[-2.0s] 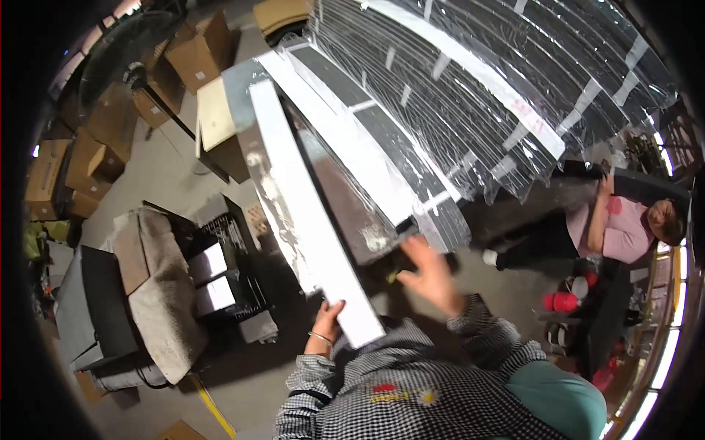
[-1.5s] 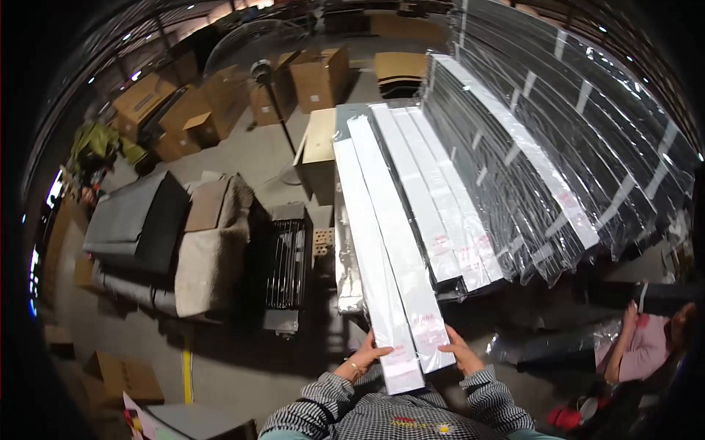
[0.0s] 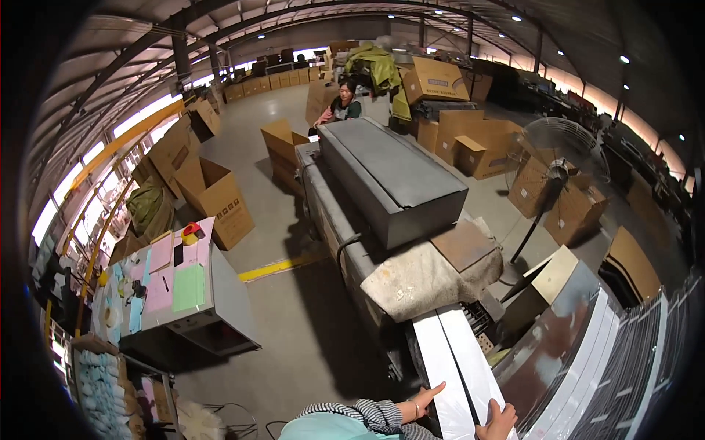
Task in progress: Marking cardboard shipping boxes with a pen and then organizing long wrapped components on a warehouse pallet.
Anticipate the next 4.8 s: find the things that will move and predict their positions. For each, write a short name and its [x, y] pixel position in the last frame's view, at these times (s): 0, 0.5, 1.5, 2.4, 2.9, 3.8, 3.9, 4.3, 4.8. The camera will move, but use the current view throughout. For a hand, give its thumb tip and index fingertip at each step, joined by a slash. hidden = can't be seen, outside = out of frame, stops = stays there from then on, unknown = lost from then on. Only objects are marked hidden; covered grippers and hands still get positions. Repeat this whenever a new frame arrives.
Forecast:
long white wrapped pack: [443, 374] [445, 351] hidden hidden hidden hidden hidden hidden hidden
long white wrapped pack: [476, 368] [484, 341] hidden hidden hidden hidden hidden hidden hidden
long white wrapped pack: [575, 368] [575, 368] [543, 393] [493, 410] [448, 389] [472, 340] [478, 341] [478, 341] hidden
long white wrapped pack: [589, 376] [589, 376] [577, 398] [510, 412] [477, 378] [491, 322] [491, 322] [491, 322] hidden
long white wrapped pack: [658, 368] [658, 368] [658, 368] [658, 368] [658, 368] [658, 368] [658, 368] hidden [585, 409]
left hand: [446, 381]/[428, 388] [423, 332]/[428, 340] outside outside [452, 395]/[429, 391] [456, 360]/[456, 367] [457, 367]/[458, 375] outside [521, 437]/outside
right hand: [479, 427]/[495, 400] [491, 367]/[510, 354] outside outside [483, 435]/[498, 416] [567, 408]/[591, 398] [577, 418]/[602, 409] unknown

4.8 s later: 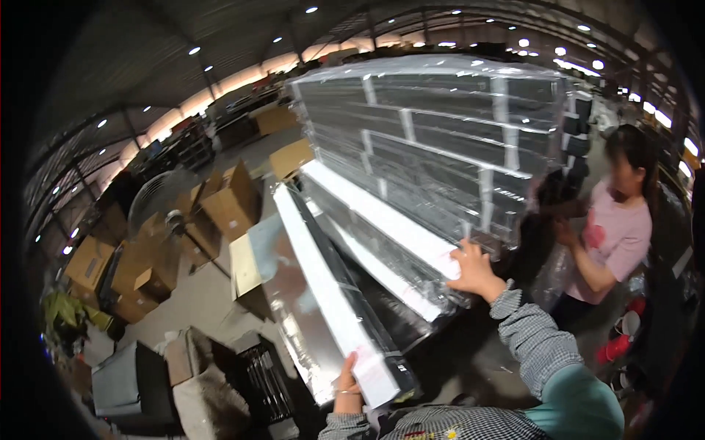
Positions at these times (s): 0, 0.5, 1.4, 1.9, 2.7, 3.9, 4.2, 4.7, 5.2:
long white wrapped pack: [331, 291] [328, 341] [318, 410] [281, 399] hidden hidden hidden hidden hidden
long white wrapped pack: [380, 217] [347, 308] [302, 383] [251, 371] hidden hidden hidden hidden hidden
long white wrapped pack: hidden hidden hidden hidden hidden [315, 289] [323, 324] [346, 351] [338, 401]
long white wrapped pack: hidden hidden hidden hidden hidden [371, 211] [360, 274] [361, 323] [340, 372]
left hand: [350, 354]/[361, 347] [411, 393]/[392, 387] [311, 413]/[312, 415] [265, 407]/[276, 411] [357, 298]/[364, 295] [325, 338]/[333, 326] [371, 366]/[355, 363] [385, 368]/[373, 380] [352, 401]/[356, 409]
right hand: [452, 285]/[454, 253] [436, 381]/[433, 350] [355, 383]/[334, 374] [284, 375]/[270, 360] [515, 227]/[539, 195] [415, 290]/[435, 239] [419, 355]/[430, 323] [441, 370]/[433, 340] [413, 374]/[391, 355]

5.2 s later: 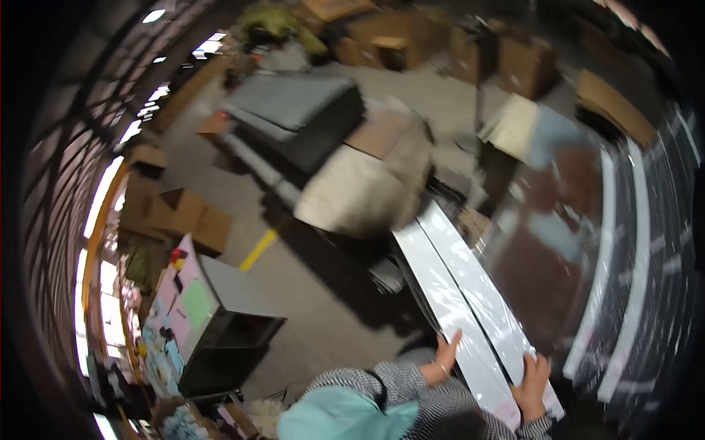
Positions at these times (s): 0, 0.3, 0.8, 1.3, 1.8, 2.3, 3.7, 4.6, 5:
long white wrapped pack: [454, 319] [436, 286] [434, 268] [434, 273] [441, 254] [441, 254] hidden hidden hidden
long white wrapped pack: [485, 302] [465, 263] [462, 247] [463, 252] [458, 229] [458, 229] hidden hidden hidden
long white wrapped pack: [639, 269] [639, 269] [639, 269] [639, 269] [638, 272] [572, 252] [444, 306] [440, 246] [443, 251]
long white wrapped pack: hidden hidden hidden hidden hidden [617, 282] [479, 288] [461, 230] [455, 221]
left hand: [459, 332]/[445, 331] [436, 285]/[422, 297] [432, 264]/[419, 280] [418, 260]/[411, 266] [471, 300]/[477, 316] [525, 324]/[519, 305] [469, 362]/[458, 362] [418, 266]/[416, 240] [540, 300]/[540, 310]
right hand: [510, 384]/[529, 357] [502, 336]/[508, 308] [498, 310]/[499, 279] [481, 298]/[487, 275] [598, 375]/[618, 370] [573, 362]/[596, 356] [498, 398]/[517, 372] [513, 260]/[533, 235] unknown

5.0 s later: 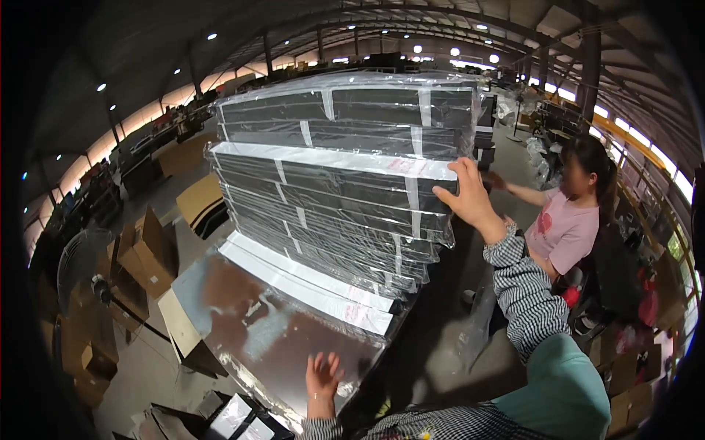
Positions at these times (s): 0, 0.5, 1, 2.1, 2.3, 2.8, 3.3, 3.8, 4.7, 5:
long white wrapped pack: [336, 159] [283, 244] [284, 360] [300, 439] [285, 437] outside [240, 428] [240, 428] hidden hidden
long white wrapped pack: hidden [336, 188] [300, 315] [285, 414] [265, 418] [247, 417] [221, 409] [221, 409] hidden hidden
long white wrapped pack: hidden hidden [299, 207] [299, 207] [299, 207] [299, 207] [299, 207] [301, 217] [286, 351] [281, 372]
long white wrapped pack: hidden hidden hidden hidden hidden hidden hidden hidden [300, 277] [295, 342]
left hand: [309, 358]/[322, 355] [313, 297]/[321, 288] [369, 387]/[353, 391] [327, 420]/[348, 424] [297, 428]/[320, 432] outside [313, 400]/[326, 394] [341, 320]/[351, 312] [378, 370]/[373, 370] [389, 398]/[376, 409]
right hand: [438, 189]/[454, 164] [424, 233]/[434, 208] [399, 371]/[390, 347] [364, 383]/[333, 382] [328, 394]/[298, 394] [269, 413]/[251, 406] [386, 266]/[389, 241] [396, 266]/[392, 235] [373, 312]/[360, 279] [399, 386]/[383, 357]

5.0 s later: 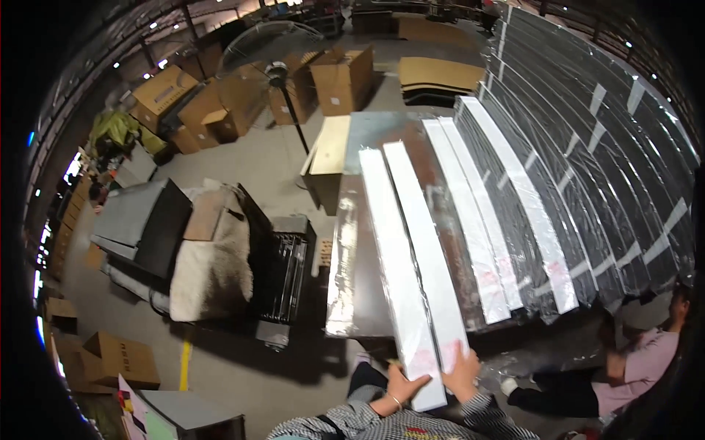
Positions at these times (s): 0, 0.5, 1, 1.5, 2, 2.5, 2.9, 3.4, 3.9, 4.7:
long white wrapped pack: [397, 269] [363, 284] [286, 339] [262, 310] [319, 277] [319, 277] hidden hidden hidden hidden
long white wrapped pack: [430, 255] [398, 267] [323, 305] [296, 276] [317, 248] [317, 248] hidden hidden hidden hidden
long white wrapped pack: [527, 196] [527, 196] [527, 196] [527, 196] [530, 192] [454, 230] [424, 254] [430, 285] [350, 318] [308, 300]
long white wrapped pack: [467, 214] [467, 214] [467, 214] [467, 214] [467, 214] [467, 214] [473, 219] [459, 271] [372, 292] [324, 272]
left hand: [425, 371]/[405, 365] [415, 360]/[410, 353] [340, 338]/[334, 352] [290, 307]/[296, 317] [367, 323]/[379, 328] [443, 321]/[428, 307] [428, 346]/[415, 336] [441, 337]/[432, 339] [401, 356]/[388, 360] [317, 310]/[316, 327]
right hand: [442, 371]/[465, 340] [451, 375]/[463, 343] [411, 351]/[400, 319] [353, 308]/[342, 285] [533, 294]/[555, 274] [480, 334]/[507, 307] [479, 320]/[511, 302] [471, 364]/[497, 336] [450, 375]/[454, 341] [367, 313]/[355, 286]

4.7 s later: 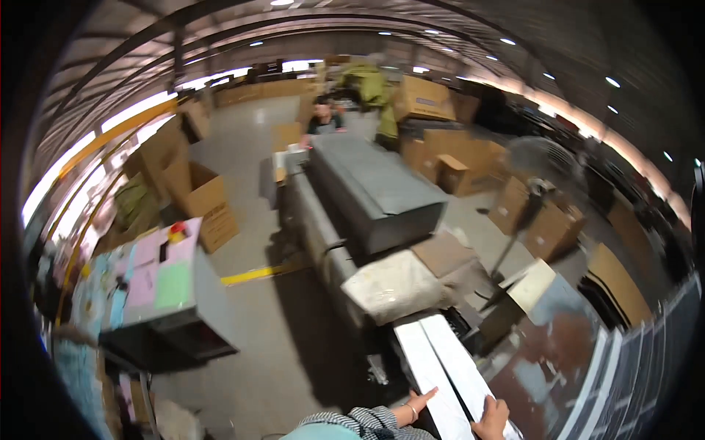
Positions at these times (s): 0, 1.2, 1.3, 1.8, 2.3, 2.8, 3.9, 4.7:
long white wrapped pack: hidden hidden hidden [576, 410] [518, 423] [475, 404] [441, 359] [505, 369]
long white wrapped pack: hidden hidden hidden hidden [513, 422] [479, 400] [507, 345] hidden

